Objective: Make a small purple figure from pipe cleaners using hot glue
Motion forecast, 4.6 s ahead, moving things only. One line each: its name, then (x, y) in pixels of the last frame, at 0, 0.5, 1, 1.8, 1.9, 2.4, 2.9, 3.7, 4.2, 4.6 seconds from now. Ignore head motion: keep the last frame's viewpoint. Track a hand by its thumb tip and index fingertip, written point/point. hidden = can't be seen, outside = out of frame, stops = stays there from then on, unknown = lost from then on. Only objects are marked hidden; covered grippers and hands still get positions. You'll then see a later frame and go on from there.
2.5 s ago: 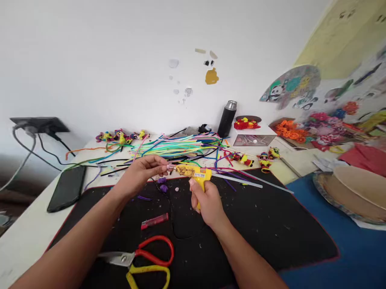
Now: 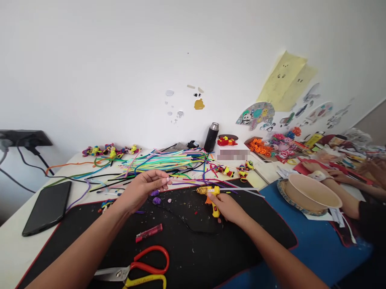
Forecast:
tiny pink pipe cleaner piece: (169, 180) (173, 181) (178, 184) (180, 186) (181, 186) (181, 186) (181, 186) (183, 192) (179, 194) (179, 193)
small purple pipe cleaner coil: (154, 193) (154, 193) (154, 193) (154, 193) (154, 193) (154, 193) (154, 193) (154, 193) (155, 192) (166, 189)
left hand: (169, 179)/(167, 179) (175, 181)/(173, 178) (180, 186)/(180, 183) (182, 187)/(181, 187) (182, 187)/(181, 187) (180, 188)/(179, 189) (177, 188)/(179, 187) (156, 184)/(155, 186) (156, 191)/(157, 192) (168, 189)/(166, 189)
right hand: (205, 193)/(213, 208) (188, 192)/(190, 200) (180, 184)/(180, 187) (183, 184)/(180, 189) stops

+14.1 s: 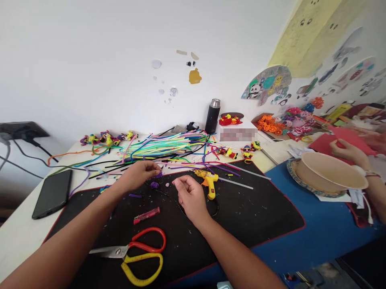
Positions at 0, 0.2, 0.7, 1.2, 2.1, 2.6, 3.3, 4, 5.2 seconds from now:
tiny pink pipe cleaner piece: (167, 185) (167, 185) (167, 185) (167, 185) (167, 185) (167, 185) (167, 185) (168, 185) (191, 188)
small purple pipe cleaner coil: (154, 185) (154, 185) (154, 185) (156, 185) (156, 180) (150, 183) (154, 194) stops
left hand: (164, 172)/(160, 174) (161, 176)/(161, 177) (155, 174)/(157, 175) (154, 184)/(157, 184) (162, 182)/(162, 181) (162, 181)/(162, 183) (162, 191)/(161, 193) (167, 185)/(168, 185) (194, 189)/(192, 187)
right hand: (176, 179)/(174, 185) (177, 179)/(174, 186) (176, 180)/(174, 186) (173, 182)/(172, 189) (161, 182)/(163, 182) (162, 179)/(165, 184) (176, 187)/(176, 192) (209, 186)/(210, 184) (210, 185)/(212, 178)

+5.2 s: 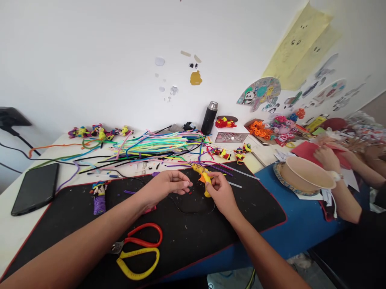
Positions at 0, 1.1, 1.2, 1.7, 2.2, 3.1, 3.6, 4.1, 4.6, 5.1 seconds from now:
yellow hot glue gun: (204, 177) (194, 169) (194, 170) (195, 170) (196, 170) (194, 173) (192, 175) stops
tiny pink pipe cleaner piece: (191, 185) hidden hidden (163, 170) (160, 167) stops
left hand: (194, 185)/(190, 184) (196, 196)/(193, 199) (196, 198)/(192, 199) (163, 171)/(161, 170) (160, 165)/(161, 163) (161, 167)/(160, 162) (161, 166)/(160, 163) (164, 168)/(161, 167) stops
right hand: (206, 182)/(208, 177) (187, 179)/(184, 177) (186, 180)/(181, 175) (187, 178)/(182, 174) (189, 176)/(181, 175) (189, 177)/(180, 182) (186, 179)/(178, 186) (183, 179)/(181, 192) (182, 180)/(182, 197) (182, 180)/(184, 199)

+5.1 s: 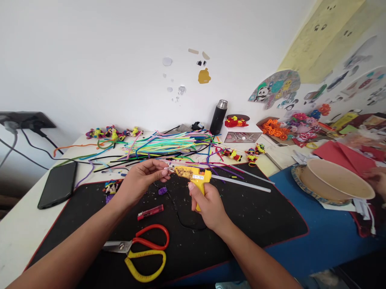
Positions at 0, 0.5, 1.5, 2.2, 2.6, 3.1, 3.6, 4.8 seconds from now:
yellow hot glue gun: (197, 177) (196, 178) (196, 178) (196, 179) (196, 179) (197, 179) (209, 175) (212, 188)
tiny pink pipe cleaner piece: (167, 169) (166, 169) (166, 169) (166, 169) (166, 170) (167, 170) (166, 170) (175, 179)
left hand: (171, 171)/(168, 169) (170, 170)/(167, 168) (169, 170)/(166, 168) (170, 170)/(166, 169) (171, 171)/(167, 170) (172, 172)/(168, 171) (171, 171)/(167, 169) (179, 181)/(177, 179)
right hand: (189, 182)/(191, 202) (189, 183)/(191, 204) (188, 183)/(191, 204) (188, 184)/(191, 204) (188, 184)/(192, 205) (189, 184)/(192, 203) (202, 176)/(197, 185) (211, 187)/(214, 200)

